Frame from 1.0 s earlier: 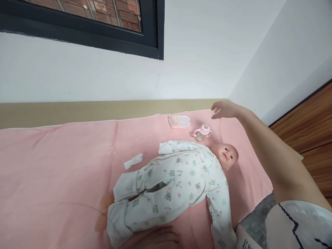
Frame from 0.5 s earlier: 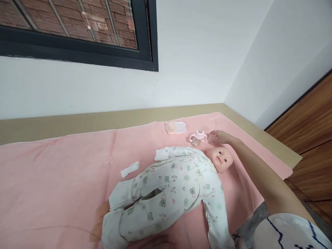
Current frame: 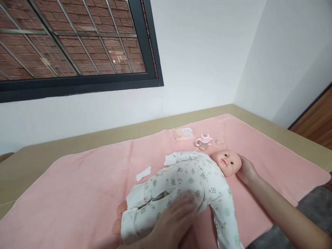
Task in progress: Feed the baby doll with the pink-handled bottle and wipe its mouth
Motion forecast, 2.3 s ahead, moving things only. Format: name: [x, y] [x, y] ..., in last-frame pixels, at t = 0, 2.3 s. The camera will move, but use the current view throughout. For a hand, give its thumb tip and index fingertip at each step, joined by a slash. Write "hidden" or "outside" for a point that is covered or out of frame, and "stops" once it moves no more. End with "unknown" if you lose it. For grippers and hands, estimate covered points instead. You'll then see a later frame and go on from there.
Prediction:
left hand: [193, 230]/[201, 219] [198, 217]/[190, 177]
right hand: [234, 156]/[230, 155] [185, 142]/[188, 143]

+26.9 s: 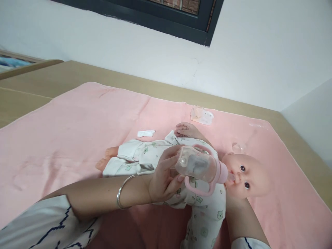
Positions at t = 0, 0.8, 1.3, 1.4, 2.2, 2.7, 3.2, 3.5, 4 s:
left hand: [181, 177]/[187, 157] [177, 177]/[180, 156] stops
right hand: [177, 128]/[175, 127] [211, 183]/[191, 162] [215, 168]/[206, 162] [211, 158]/[206, 156] [208, 173]/[191, 158] [210, 171]/[194, 160] [209, 168]/[193, 166] [205, 165]/[192, 154] [212, 169]/[195, 154]

